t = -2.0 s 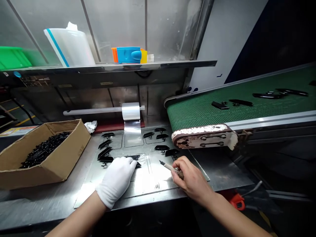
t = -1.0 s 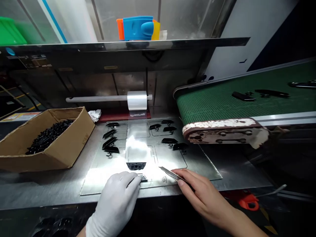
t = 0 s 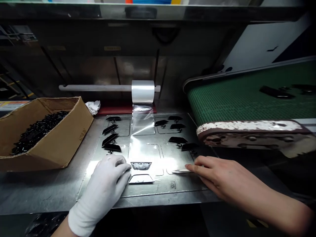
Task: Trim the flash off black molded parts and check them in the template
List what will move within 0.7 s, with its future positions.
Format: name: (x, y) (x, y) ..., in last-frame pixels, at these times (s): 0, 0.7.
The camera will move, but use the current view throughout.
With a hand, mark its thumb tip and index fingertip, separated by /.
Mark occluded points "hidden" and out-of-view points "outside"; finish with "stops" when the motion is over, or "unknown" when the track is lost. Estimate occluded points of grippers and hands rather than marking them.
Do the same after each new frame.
craft knife with cream handle: (184, 171) (189, 177)
black molded part: (141, 178) (128, 224)
left hand: (130, 171)/(132, 173) outside/(131, 229)
right hand: (197, 173)/(185, 169) (158, 233)/(151, 222)

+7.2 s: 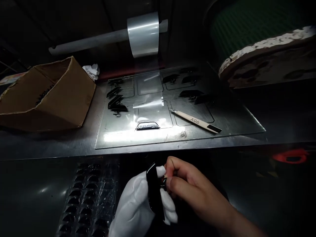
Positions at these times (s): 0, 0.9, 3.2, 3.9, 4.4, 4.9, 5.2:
craft knife with cream handle: (196, 121) (196, 121) (182, 172) (163, 193) (165, 196) (167, 200) (196, 193)
black molded part: (155, 191) (153, 195) hidden (150, 206) (152, 207) (153, 201) (162, 200)
left hand: (145, 178)/(162, 170) (142, 191)/(157, 174) unknown
right hand: (162, 179)/(170, 183) (172, 192)/(158, 191) (198, 172)/(179, 166) outside/(170, 202) outside/(178, 208) outside/(178, 208) (205, 213)/(188, 196)

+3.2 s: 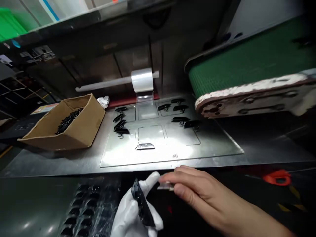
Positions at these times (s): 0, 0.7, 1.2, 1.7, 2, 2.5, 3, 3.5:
craft knife with cream handle: (169, 187) (157, 212) (158, 215) (160, 220) (184, 210) (175, 199) (171, 197) (159, 199)
black molded part: hidden (144, 220) (145, 219) (147, 213) (156, 214) (170, 221) (165, 224) (153, 224)
right hand: (176, 183)/(164, 180) outside/(160, 216) outside/(167, 223) outside/(168, 225) (184, 221)/(175, 211) (184, 201)/(172, 194) (180, 197)/(170, 189) (170, 203)/(167, 203)

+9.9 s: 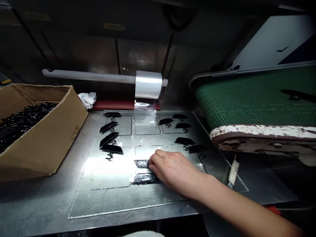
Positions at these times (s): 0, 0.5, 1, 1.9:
craft knife with cream handle: (234, 171) (234, 171) (191, 169) (196, 169)
right hand: (154, 165)/(156, 167) (262, 183)/(246, 175) (214, 181)/(203, 175) (223, 178)/(203, 166)

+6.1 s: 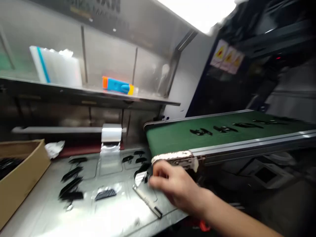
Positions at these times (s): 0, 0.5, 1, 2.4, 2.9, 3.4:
craft knife with cream handle: (147, 201) (147, 201) (147, 201) (147, 201) (140, 191) outside
black molded part: (142, 174) outside outside hidden hidden hidden
small black sprue: (149, 178) outside outside outside hidden hidden
right hand: (158, 180)/(154, 181) outside outside outside (137, 195)/(134, 189) outside

